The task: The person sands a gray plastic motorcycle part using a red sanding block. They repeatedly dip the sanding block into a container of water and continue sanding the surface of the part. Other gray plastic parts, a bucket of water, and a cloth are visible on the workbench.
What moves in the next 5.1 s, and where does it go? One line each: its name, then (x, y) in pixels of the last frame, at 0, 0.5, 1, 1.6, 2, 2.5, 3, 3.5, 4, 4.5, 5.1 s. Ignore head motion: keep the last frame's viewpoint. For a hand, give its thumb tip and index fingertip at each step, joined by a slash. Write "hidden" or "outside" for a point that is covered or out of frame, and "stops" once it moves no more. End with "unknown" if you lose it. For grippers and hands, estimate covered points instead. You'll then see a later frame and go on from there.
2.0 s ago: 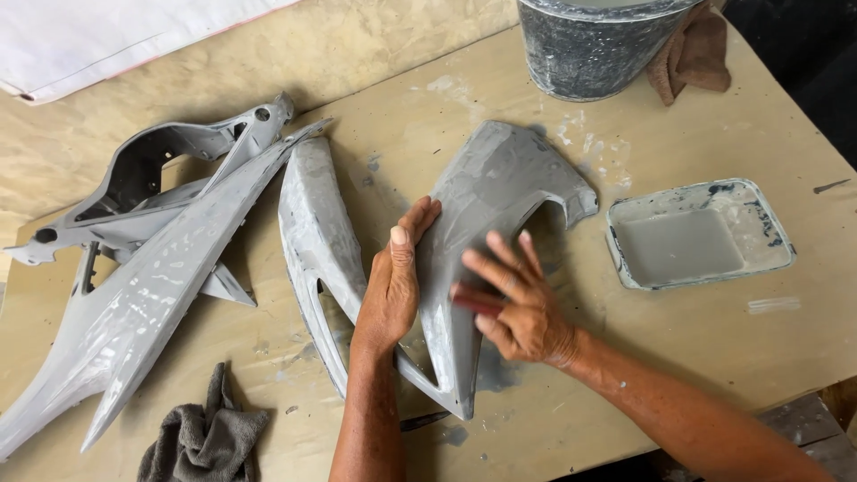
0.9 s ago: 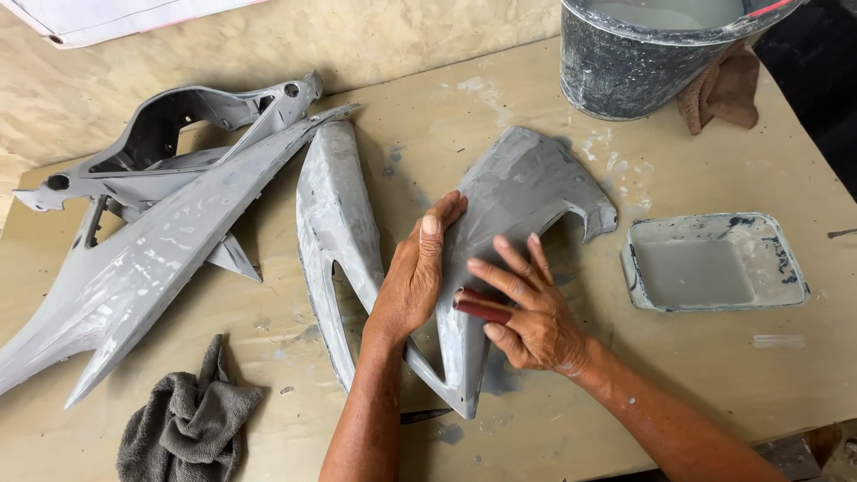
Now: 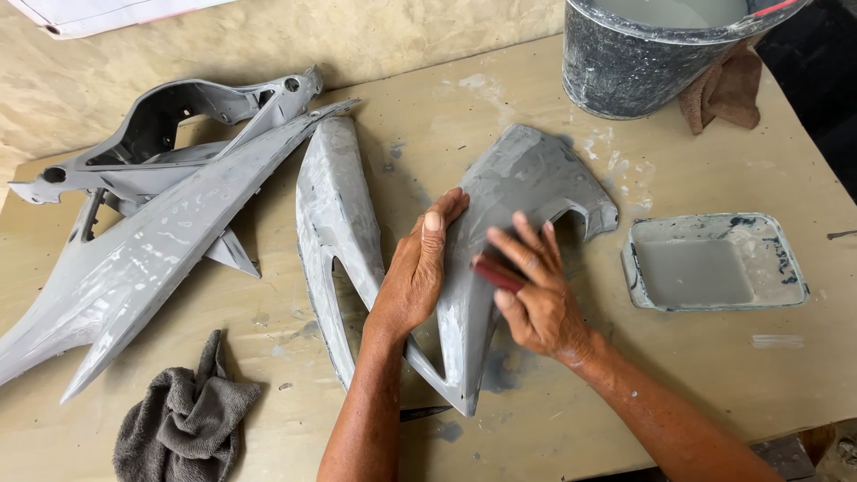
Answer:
red sanding block: (498, 273) (494, 280) (482, 306) (505, 260) (513, 255) (505, 271) (497, 292) (492, 301) (488, 299) (493, 286) (481, 308)
right hand: (500, 290)/(474, 257) (498, 299)/(470, 264) (485, 329)/(456, 295) (503, 281)/(484, 241) (513, 278)/(496, 234) (505, 292)/(487, 249) (497, 310)/(479, 270) (493, 319)/(471, 282) (486, 321)/(464, 283) (495, 305)/(470, 269) (480, 327)/(457, 296)

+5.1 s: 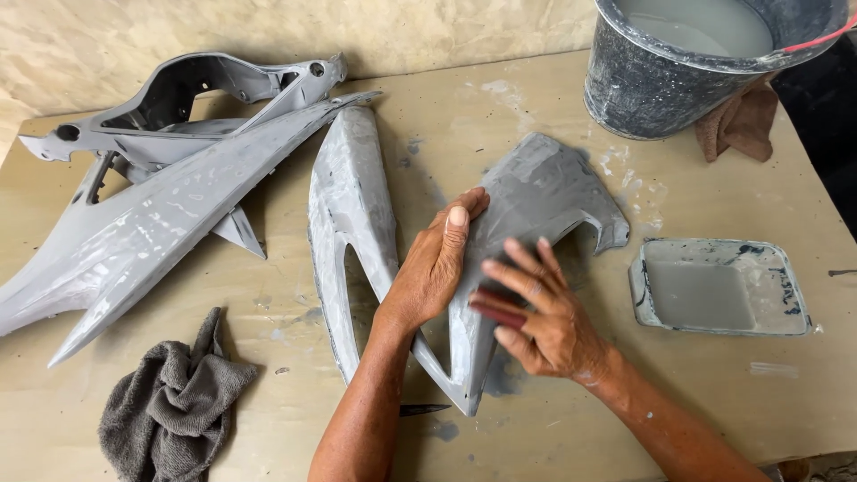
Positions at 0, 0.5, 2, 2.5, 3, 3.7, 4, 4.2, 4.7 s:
red sanding block: (498, 308) (489, 320) (496, 312) (499, 313) (518, 275) (498, 311) (524, 272) (517, 282) (560, 250)
left hand: (457, 213)/(480, 198) (455, 214)/(481, 197) (455, 212)/(480, 199) (458, 213)/(481, 197) (459, 213)/(482, 197) (458, 212)/(481, 196) (460, 214)/(484, 199) (477, 225)/(495, 199) (511, 259)/(500, 212)
right hand: (496, 327)/(474, 293) (491, 338)/(479, 317) (494, 334)/(471, 295) (500, 333)/(476, 293) (517, 295)/(502, 253) (494, 331)/(476, 291) (522, 290)/(512, 247) (512, 300)/(499, 259) (558, 270)/(545, 237)

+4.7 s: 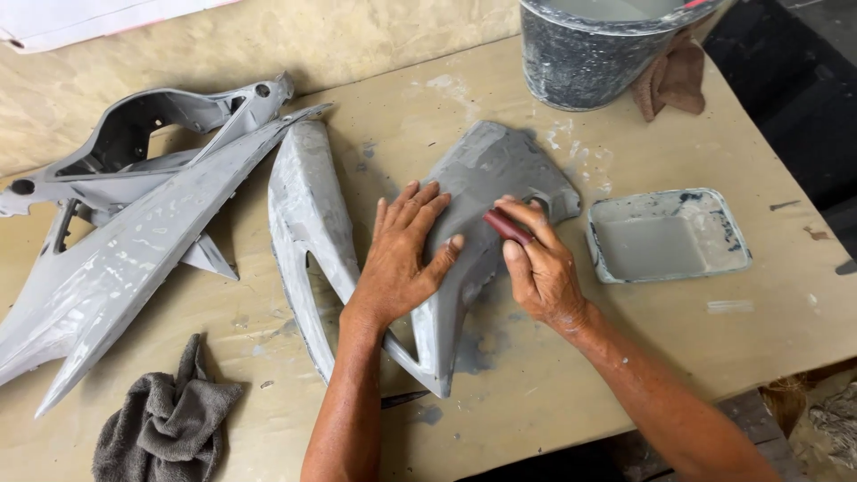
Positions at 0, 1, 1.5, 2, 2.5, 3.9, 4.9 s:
red sanding block: (508, 225) (649, 230) (542, 218) (470, 268) (480, 252) (471, 268) (495, 246)
left hand: (462, 240)/(448, 197) (655, 252)/(629, 264) (504, 223)/(503, 197) (431, 227)/(441, 201) stops
right hand: (507, 244)/(493, 215) (651, 248)/(658, 253) (540, 246)/(537, 226) (470, 292)/(454, 244) (476, 276)/(468, 232) (469, 285)/(456, 246) (492, 263)/(483, 226)

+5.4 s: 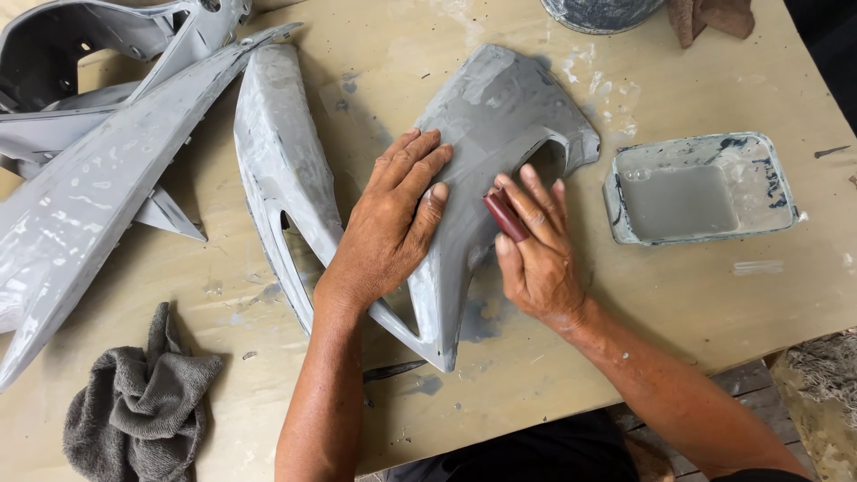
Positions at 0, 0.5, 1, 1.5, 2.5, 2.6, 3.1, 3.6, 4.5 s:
red sanding block: (506, 214) (489, 228) (490, 214) (506, 186) (500, 186) (490, 197) (488, 199) (501, 191) (474, 219)
right hand: (502, 235)/(493, 191) (484, 248)/(473, 205) (488, 233)/(475, 191) (503, 208)/(495, 165) (495, 209)/(487, 166) (486, 219)/(474, 179) (484, 219)/(473, 179) (499, 212)/(488, 173) (467, 241)/(452, 197)

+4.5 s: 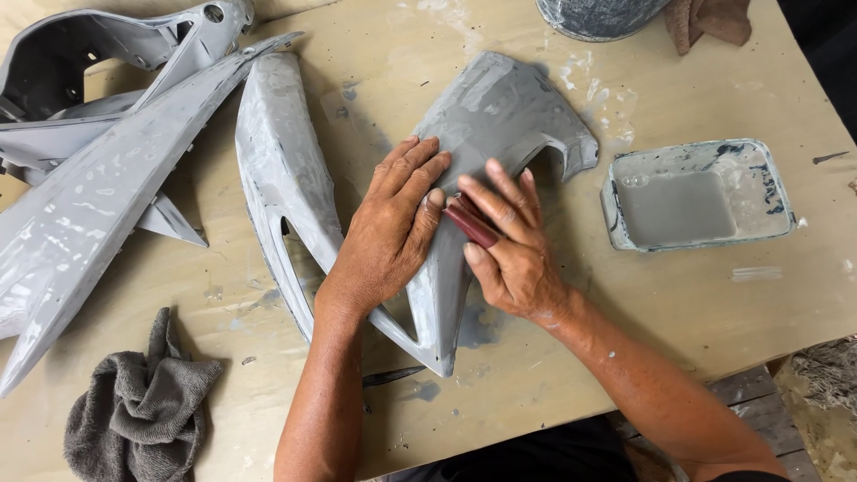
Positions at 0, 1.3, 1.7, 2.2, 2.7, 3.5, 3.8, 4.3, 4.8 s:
red sanding block: (471, 222) (539, 163) (540, 165) (549, 158) (514, 185) (488, 211) (484, 213) (502, 188) (493, 198)
right hand: (464, 244)/(449, 200) (538, 182)/(528, 151) (533, 182)/(528, 150) (546, 178)/(537, 152) (510, 204)/(501, 168) (479, 233)/(465, 189) (477, 235)/(463, 193) (498, 210)/(486, 168) (492, 218)/(476, 180)

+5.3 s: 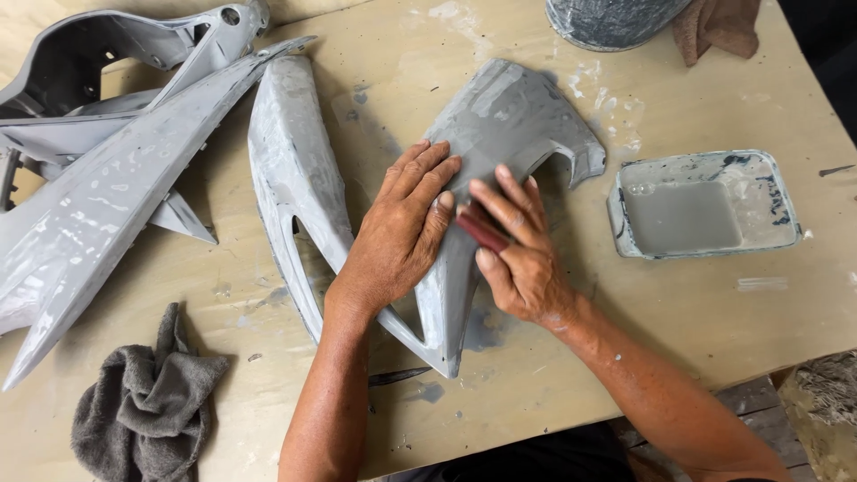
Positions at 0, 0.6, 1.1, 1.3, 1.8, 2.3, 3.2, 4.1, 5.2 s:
red sanding block: (483, 229) (478, 297) (479, 299) (467, 348) (474, 332) (476, 291) (460, 311) (470, 233) (545, 146)
gray V-shaped motorcycle fairing: (461, 189) (455, 188) (454, 189) (453, 190) (458, 190) (458, 192) (452, 192) (458, 200) (476, 205)
left hand: (448, 196)/(460, 161) (445, 195)/(457, 162) (446, 196)/(459, 162) (447, 198)/(458, 163) (450, 197)/(461, 163) (449, 198)/(462, 164) (447, 199)/(461, 167) (423, 189)/(455, 159) (450, 196)/(465, 156)
right hand: (479, 247)/(461, 205) (476, 312)/(445, 293) (479, 314)/(449, 295) (471, 361)/(441, 354) (475, 346)/(443, 338) (476, 309)/(445, 283) (459, 326)/(442, 299) (463, 247)/(454, 223) (537, 160)/(529, 142)

